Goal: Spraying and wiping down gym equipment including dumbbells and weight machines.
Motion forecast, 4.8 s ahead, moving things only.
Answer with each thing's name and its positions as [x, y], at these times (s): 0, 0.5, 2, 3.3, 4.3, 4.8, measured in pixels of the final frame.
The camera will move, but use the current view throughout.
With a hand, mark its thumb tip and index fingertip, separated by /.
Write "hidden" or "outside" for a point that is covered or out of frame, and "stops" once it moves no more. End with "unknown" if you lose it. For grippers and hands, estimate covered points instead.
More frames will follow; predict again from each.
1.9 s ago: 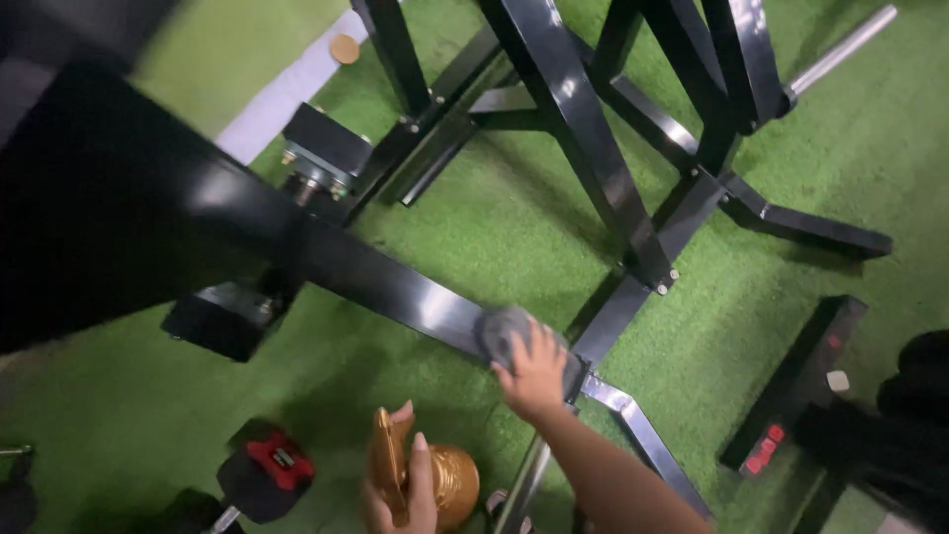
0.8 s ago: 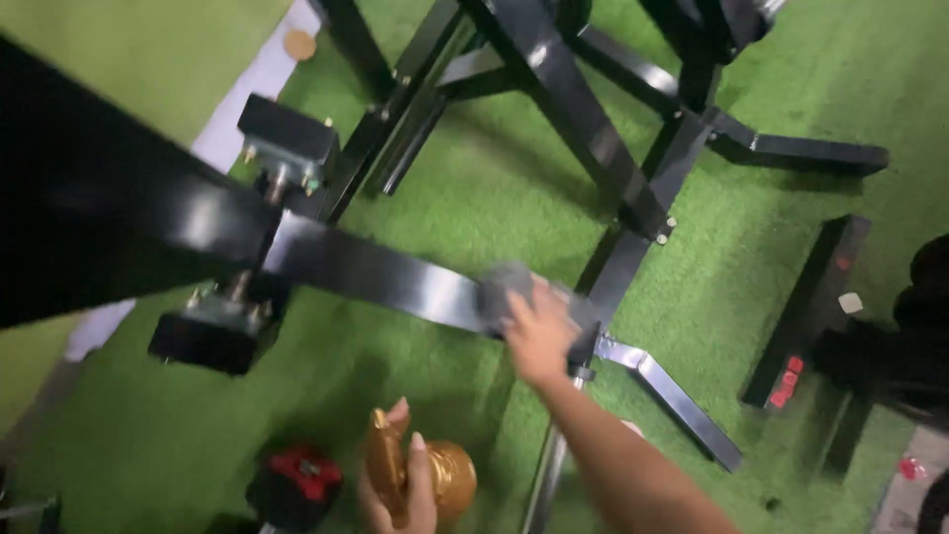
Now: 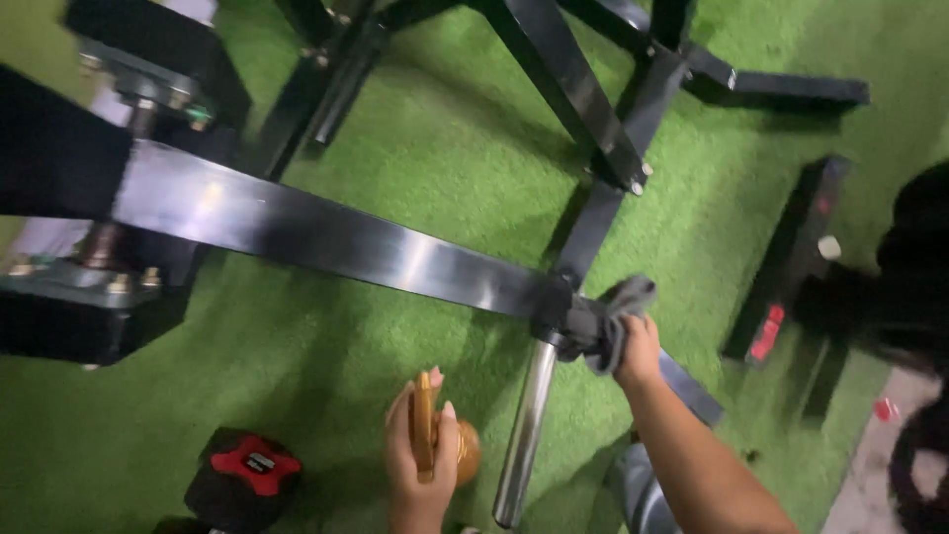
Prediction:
amber spray bottle: [440, 442] [454, 429] [423, 430] [349, 490] [359, 495] [421, 490]
gray cleaning cloth: [620, 319] [528, 337] [496, 334] [405, 396] [394, 380] [436, 293]
left hand: [448, 411]/[435, 376] [461, 404]/[449, 376] [429, 402]/[412, 378] [349, 463]/[323, 458] [361, 469]/[332, 458] [429, 461]/[406, 441]
right hand: [619, 318]/[616, 304] [508, 350]/[553, 332] [475, 305]/[495, 298] [394, 389]/[408, 375] [412, 436]/[385, 412] [459, 332]/[443, 302]

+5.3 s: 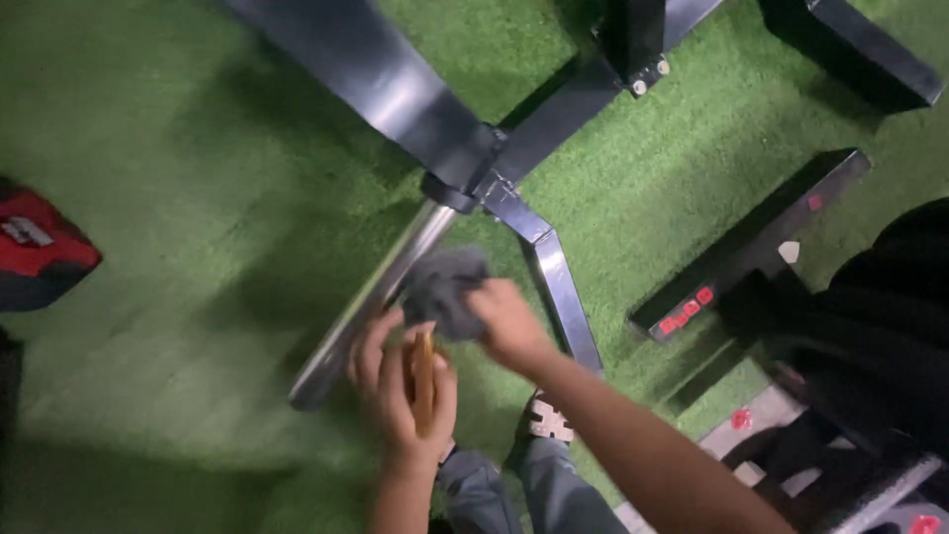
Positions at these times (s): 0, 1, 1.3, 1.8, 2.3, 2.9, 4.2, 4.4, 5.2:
amber spray bottle: [423, 386] [498, 254] [497, 257] [496, 256] [498, 256] [498, 257] [487, 257] [492, 256] outside
gray cleaning cloth: [445, 291] [534, 199] [522, 168] [531, 213] [524, 144] [522, 203] [595, 337] [625, 359] [794, 355]
left hand: [436, 358]/[422, 331] [503, 239]/[494, 215] [496, 237]/[488, 216] [492, 238]/[485, 215] [495, 238]/[489, 213] [500, 257]/[492, 216] [497, 254]/[487, 220] [503, 259]/[496, 227] outside/[874, 459]
right hand: [473, 335]/[470, 303] [535, 251]/[528, 230] [526, 195]/[517, 145] [535, 239]/[520, 218] [514, 190]/[506, 173] [530, 198]/[529, 187] [596, 372]/[593, 337] [628, 385]/[624, 354] [829, 406]/[751, 385]

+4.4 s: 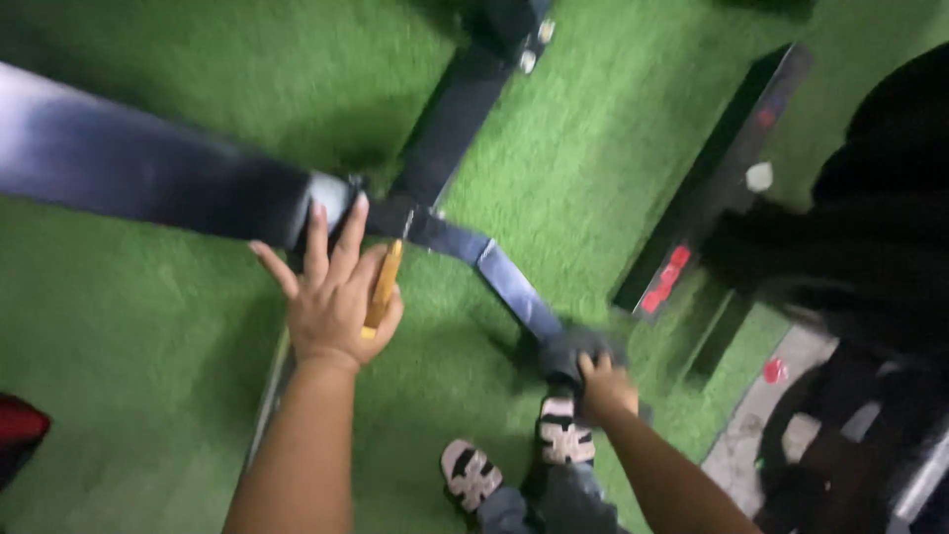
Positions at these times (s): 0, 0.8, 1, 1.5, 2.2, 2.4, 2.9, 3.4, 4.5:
amber spray bottle: [380, 294] outside outside hidden hidden hidden hidden hidden hidden
gray cleaning cloth: [581, 360] [665, 380] [736, 529] hidden hidden hidden hidden hidden hidden
left hand: [393, 294]/[381, 261] outside outside unknown
right hand: [587, 387]/[579, 355] [706, 434]/[630, 416] outside unknown

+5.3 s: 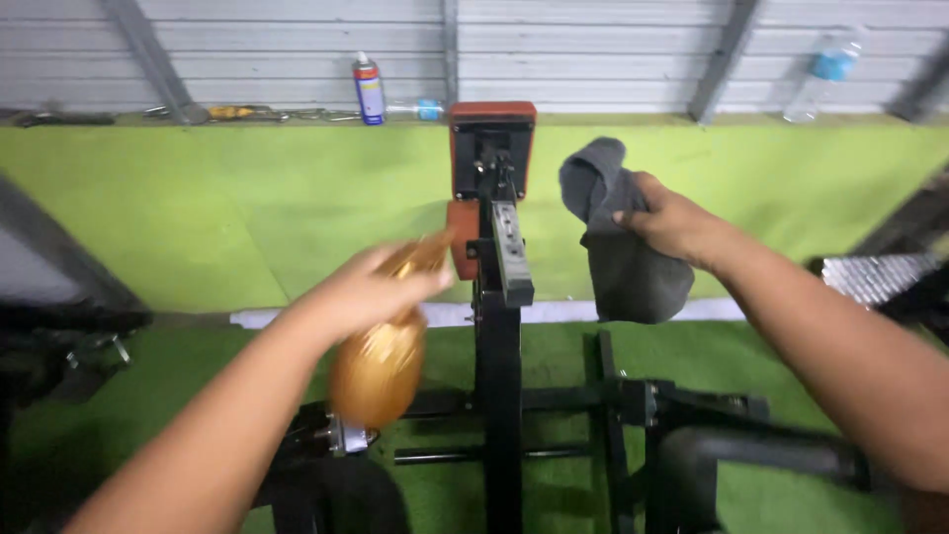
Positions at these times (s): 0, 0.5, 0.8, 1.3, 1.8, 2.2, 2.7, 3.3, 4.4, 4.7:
amber spray bottle: [385, 344] [499, 285] [505, 284] [498, 276] [485, 276] [487, 271] [493, 268] [485, 268] stops
gray cleaning cloth: [623, 234] [601, 240] [589, 226] [531, 220] [524, 231] [513, 201] [519, 197] [516, 175] [513, 190] [514, 220]
left hand: [449, 283]/[451, 262] [535, 253]/[523, 251] [540, 246]/[523, 241] [530, 237]/[513, 230] [519, 234]/[498, 227] [522, 232]/[500, 221] [520, 223]/[496, 218] [507, 221]/[486, 217] stops
right hand: [616, 217]/[619, 185] [599, 222]/[600, 206] [588, 206]/[592, 190] [526, 226]/[522, 208] [532, 240]/[518, 223] [508, 211]/[498, 197] [519, 209]/[505, 192] [486, 207]/[486, 198] [508, 188]/[515, 175] [514, 236]/[510, 213]

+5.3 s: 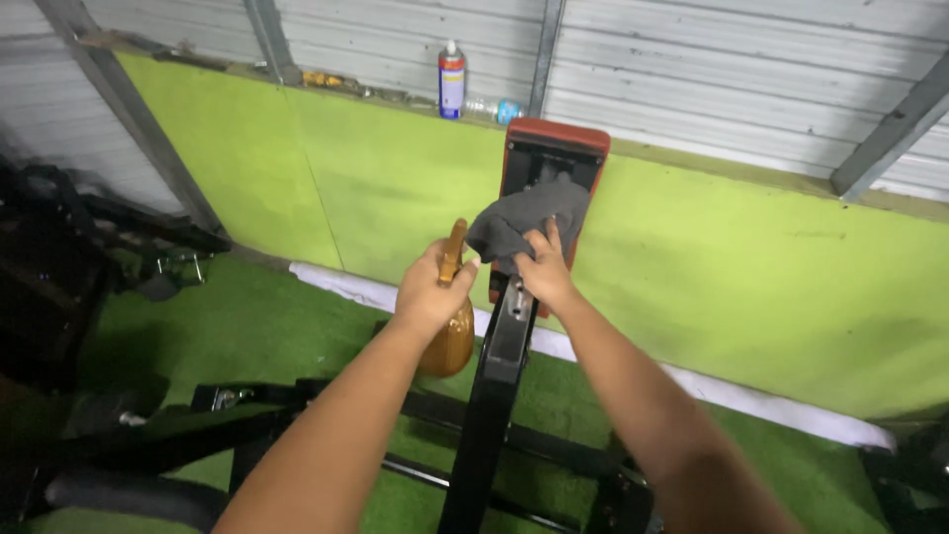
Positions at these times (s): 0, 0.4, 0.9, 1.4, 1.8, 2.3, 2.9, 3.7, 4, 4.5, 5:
amber spray bottle: [449, 317] [445, 325] [429, 353] [429, 355] [430, 355] [432, 364] [433, 377] [429, 392] [434, 392] [425, 397] [427, 407]
gray cleaning cloth: [526, 223] [508, 307] [544, 256] [542, 270] [497, 284] [513, 367] [549, 260] [483, 298] [482, 369] [494, 280] [490, 417]
left hand: [475, 260]/[458, 245] [459, 270]/[448, 249] [440, 301]/[430, 278] [445, 309]/[439, 286] [445, 307]/[438, 284] [447, 321]/[443, 299] [447, 331]/[438, 307] [443, 348]/[430, 323] [445, 350]/[434, 324] [441, 355]/[432, 334] [441, 362]/[432, 339]
right hand: [515, 255]/[520, 235] [498, 350]/[497, 325] [547, 283]/[547, 270] [530, 256]/[529, 258] [551, 245]/[511, 252] [534, 309]/[498, 322] [512, 299]/[520, 270] [496, 325]/[482, 305] [509, 380]/[486, 376] [499, 321]/[493, 288] [524, 418]/[493, 425]

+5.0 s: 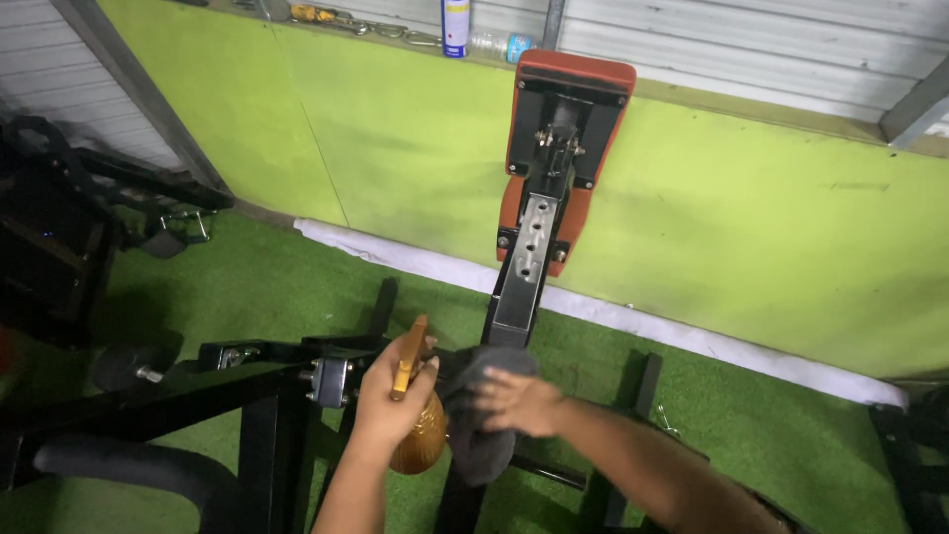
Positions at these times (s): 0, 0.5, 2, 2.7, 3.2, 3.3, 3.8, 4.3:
amber spray bottle: [417, 415] [419, 422] [431, 506] [524, 491] [578, 402] [583, 394] [610, 353] [571, 387]
gray cleaning cloth: [485, 411] [487, 281] [609, 336] [641, 395] [673, 432] [671, 438] [679, 451] [647, 214]
left hand: [434, 365]/[424, 338] [435, 377]/[425, 347] [475, 453]/[472, 433] [566, 443]/[558, 411] [604, 366]/[598, 349] [612, 355]/[601, 346] [630, 327]/[613, 326] [587, 368]/[571, 348]
right hand: [521, 414]/[488, 419] [502, 332]/[485, 311] [654, 306]/[649, 242] [673, 375]/[653, 373] [685, 419]/[683, 417] [689, 429]/[689, 423] [692, 443]/[696, 425] [647, 254]/[641, 217]

